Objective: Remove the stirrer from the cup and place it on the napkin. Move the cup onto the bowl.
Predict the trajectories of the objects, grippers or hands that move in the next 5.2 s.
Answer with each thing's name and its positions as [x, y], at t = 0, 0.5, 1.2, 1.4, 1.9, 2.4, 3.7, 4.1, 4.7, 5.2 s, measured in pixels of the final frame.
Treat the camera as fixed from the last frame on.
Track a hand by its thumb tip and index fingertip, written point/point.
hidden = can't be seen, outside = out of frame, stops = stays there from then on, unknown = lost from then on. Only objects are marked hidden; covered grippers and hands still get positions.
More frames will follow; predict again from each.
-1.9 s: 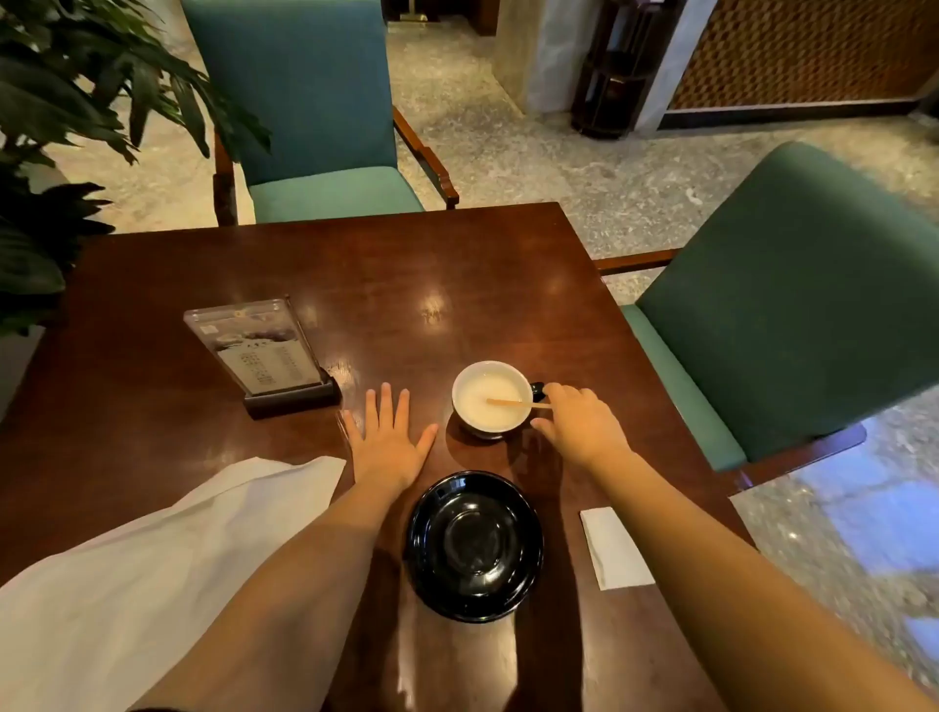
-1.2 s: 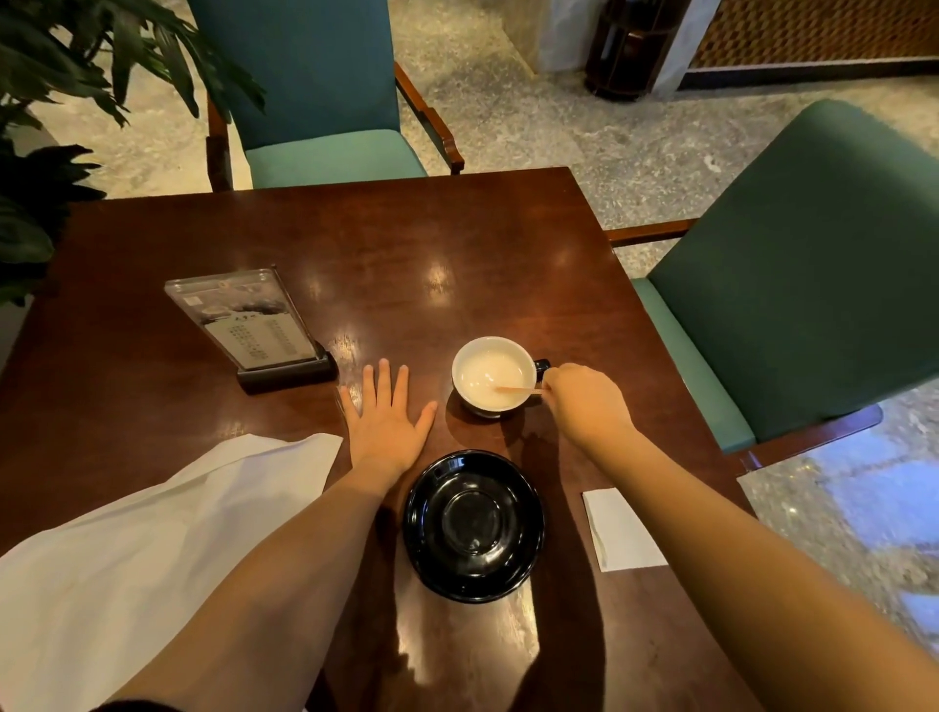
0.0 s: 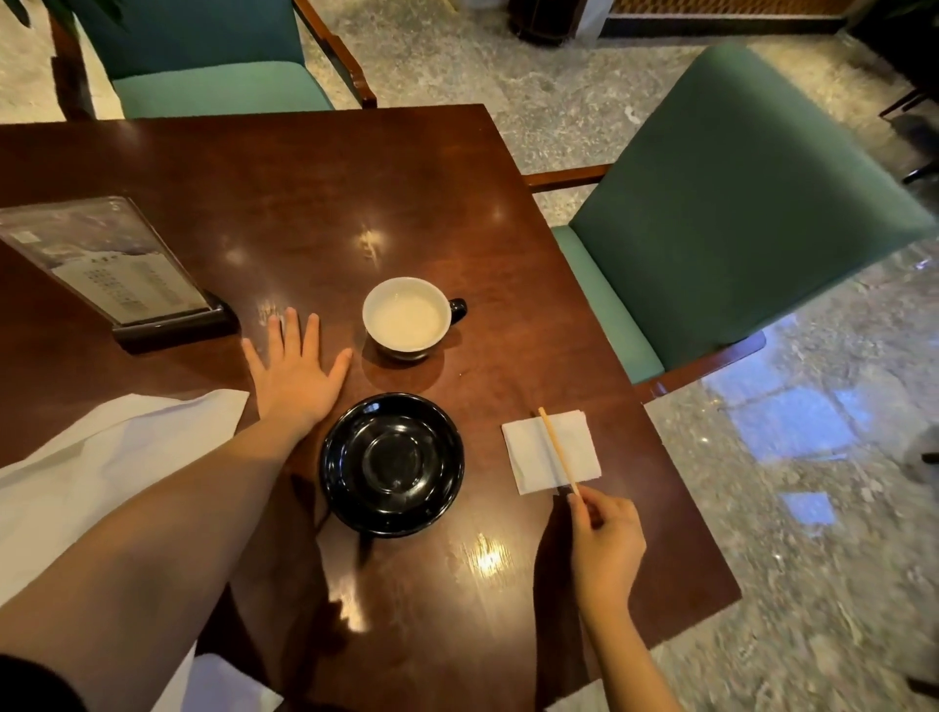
wooden stirrer: [559, 452] [560, 481] [554, 490] stops
black cup with white interior: [406, 317] [406, 317] [406, 317] [406, 317] [407, 319] [406, 313] [392, 442] [392, 448] stops
right hand: [576, 494]/[576, 488] [571, 523]/[575, 517] [490, 340]/[499, 309] [455, 317]/[459, 283] [452, 317]/[453, 321] [448, 332]/[454, 355] [447, 439]/[468, 453] [450, 439]/[462, 451] [448, 442]/[431, 424] [448, 442]/[435, 422]

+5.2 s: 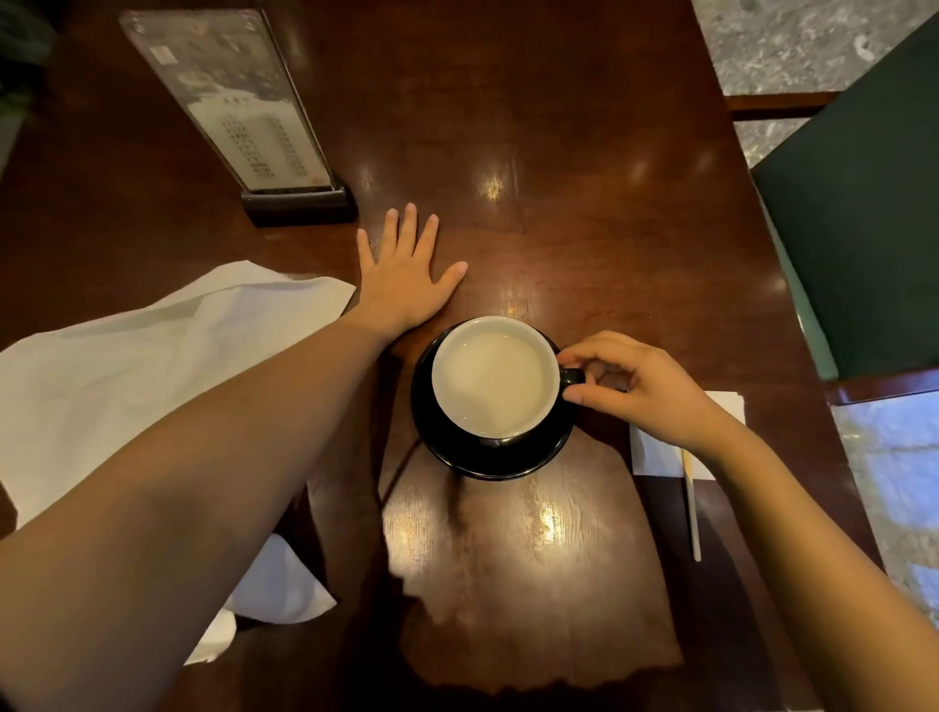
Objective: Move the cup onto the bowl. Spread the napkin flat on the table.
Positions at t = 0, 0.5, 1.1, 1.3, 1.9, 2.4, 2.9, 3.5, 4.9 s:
large white cloth napkin: [147, 404] [147, 404] [163, 471] [164, 467] [139, 480] [155, 441] [170, 388] [145, 388] [139, 457]
left hand: [462, 261]/[431, 215] [433, 281]/[420, 261] [152, 388]/[120, 334] [96, 421]/[47, 352] [95, 381]/[104, 320] [78, 396]/[73, 353] [27, 363]/[64, 315] [110, 603]/[126, 565] [67, 442]/[16, 400]
right hand: [564, 387]/[552, 360] [533, 295]/[560, 290] [266, 353]/[316, 291] [233, 347]/[277, 283] [175, 328]/[227, 345] [257, 278]/[241, 243] [286, 443]/[253, 408] [287, 520]/[263, 505] [179, 380]/[200, 336]

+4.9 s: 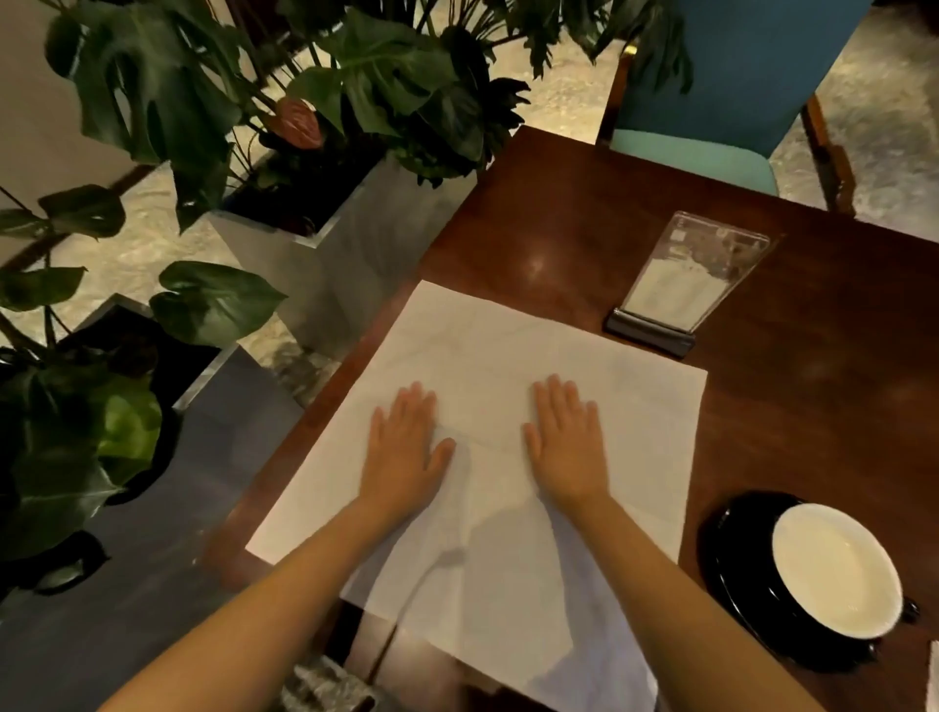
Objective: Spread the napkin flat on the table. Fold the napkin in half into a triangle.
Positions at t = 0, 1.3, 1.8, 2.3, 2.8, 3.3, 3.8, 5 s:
large white cloth napkin: [491, 470] [496, 456] [494, 472] [495, 475] [493, 473] [464, 469] [442, 414] [439, 402]
left hand: [450, 433]/[427, 387] [453, 325]/[435, 297] [458, 492]/[433, 444] [457, 499]/[430, 446] [478, 520]/[464, 475] [454, 421]/[453, 416] [413, 324]/[414, 319] [419, 299]/[412, 304]
right hand: [530, 424]/[540, 394] [631, 389]/[657, 363] [519, 496]/[524, 456] outside/[549, 660] [578, 628]/[574, 608] [498, 386]/[501, 393] [453, 286]/[456, 287] [427, 284]/[437, 287]

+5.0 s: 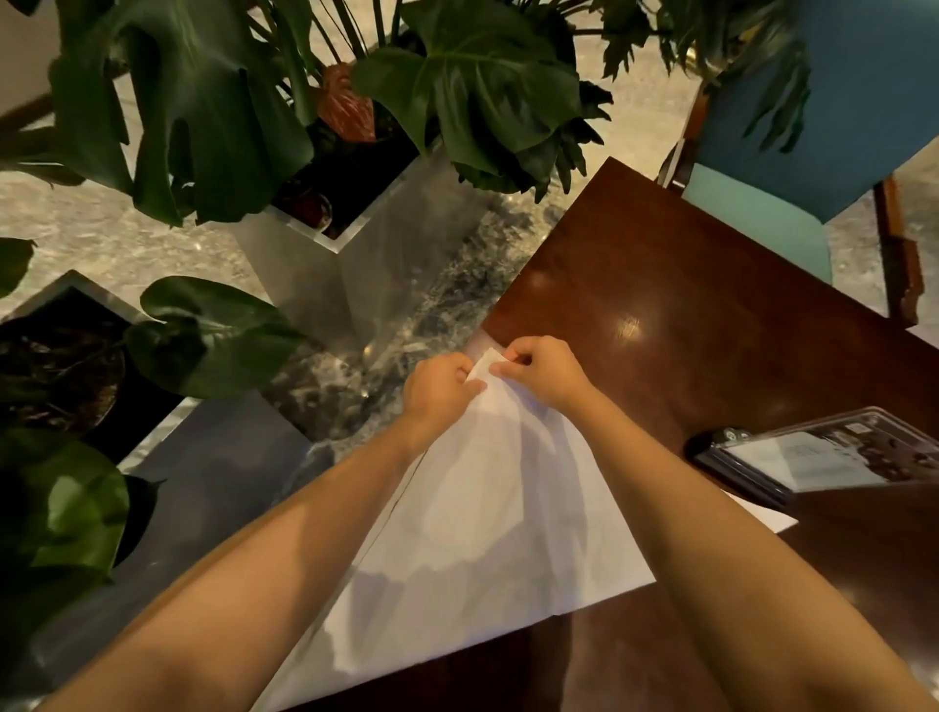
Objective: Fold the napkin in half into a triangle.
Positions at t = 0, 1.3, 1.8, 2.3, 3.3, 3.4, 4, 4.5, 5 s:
large white cloth napkin: [491, 529] [531, 559] [531, 568] [573, 572] [564, 583] [563, 578] [534, 576] [531, 579] [532, 583]
left hand: [480, 381]/[470, 387] [399, 581]/[395, 556] [365, 616]/[358, 606] [322, 648]/[315, 661] [325, 695]/[309, 688] [327, 686]/[302, 683] [303, 681]/[297, 705] stops
right hand: [493, 365]/[508, 377] [586, 389]/[590, 394] [590, 387]/[596, 393] [485, 542]/[488, 474] [488, 684]/[461, 610] [491, 667]/[470, 593] [503, 451]/[524, 409] [501, 444]/[493, 437] [481, 440]/[465, 421]

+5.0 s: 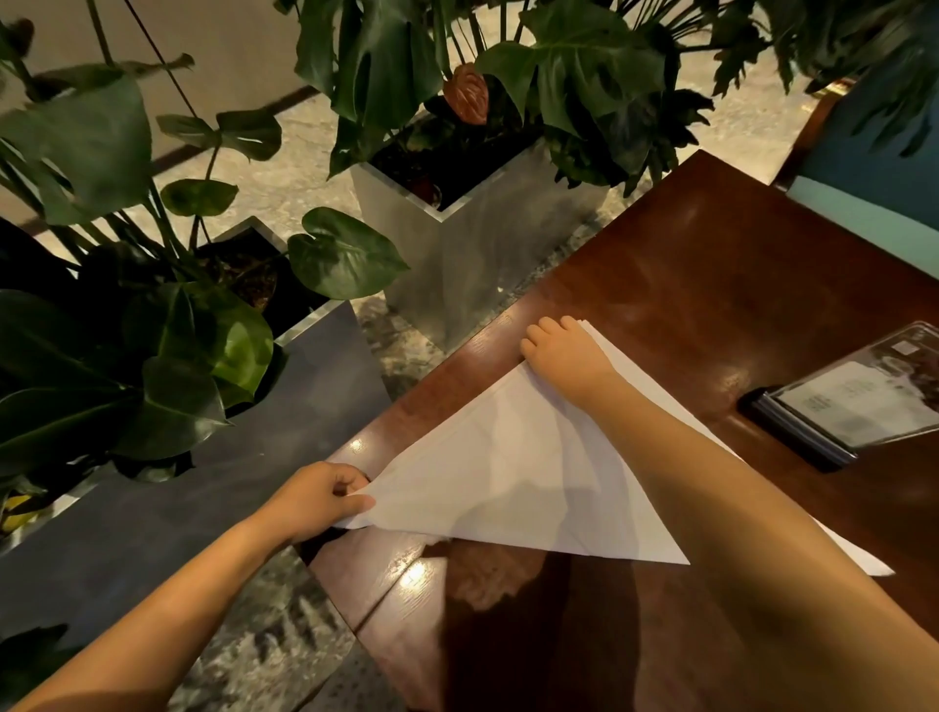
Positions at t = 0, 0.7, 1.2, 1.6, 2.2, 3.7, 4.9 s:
large white cloth napkin: [565, 473] [558, 468] [603, 456] [623, 453] [619, 447] [566, 507] [516, 520]
left hand: [372, 499]/[367, 508] [367, 502]/[367, 509] [370, 458]/[387, 441] [528, 328]/[533, 336] [577, 327]/[585, 321] [501, 526]/[495, 473] [443, 407]/[423, 396]
right hand: [538, 355]/[526, 340] [533, 360]/[523, 344] [529, 420]/[526, 404] [555, 538]/[562, 536] [586, 536]/[585, 550] [608, 575]/[637, 531] [553, 512]/[554, 479]

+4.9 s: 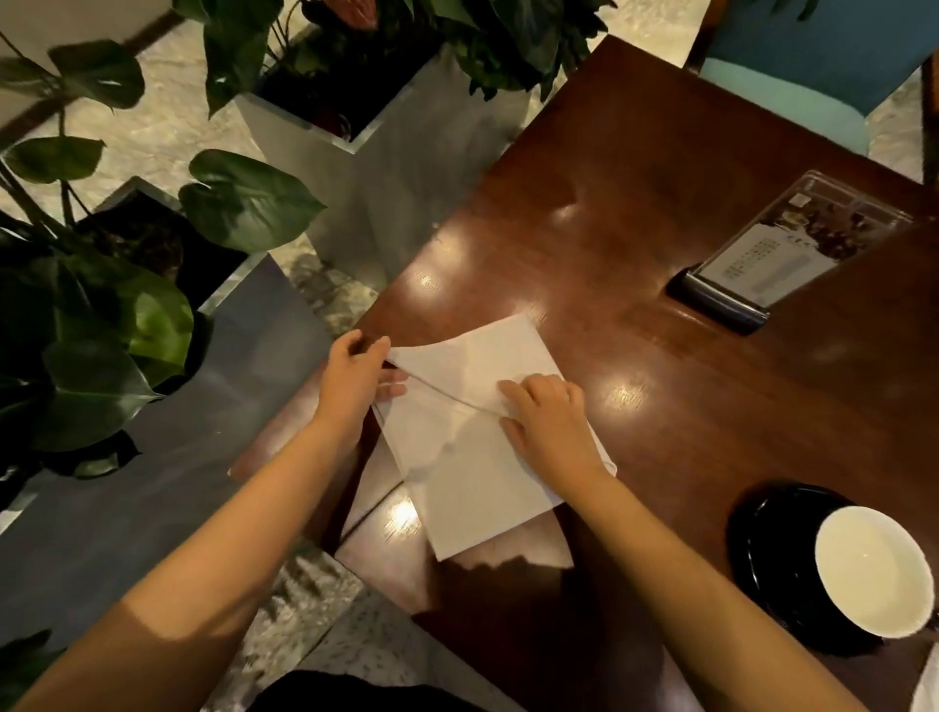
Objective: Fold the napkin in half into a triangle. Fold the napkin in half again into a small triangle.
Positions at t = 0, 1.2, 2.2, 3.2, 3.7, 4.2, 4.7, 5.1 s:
left hand: [386, 341]/[365, 335] [377, 367]/[389, 353] [432, 411]/[421, 366] [434, 412]/[438, 413] [376, 408]/[368, 386] [377, 406]/[361, 374] stops
right hand: [510, 418]/[506, 389] [605, 482]/[608, 482] [550, 427]/[570, 387] [479, 390]/[479, 349] [469, 418]/[470, 418] [479, 426]/[481, 420] [492, 441]/[487, 427] [488, 456]/[481, 436]

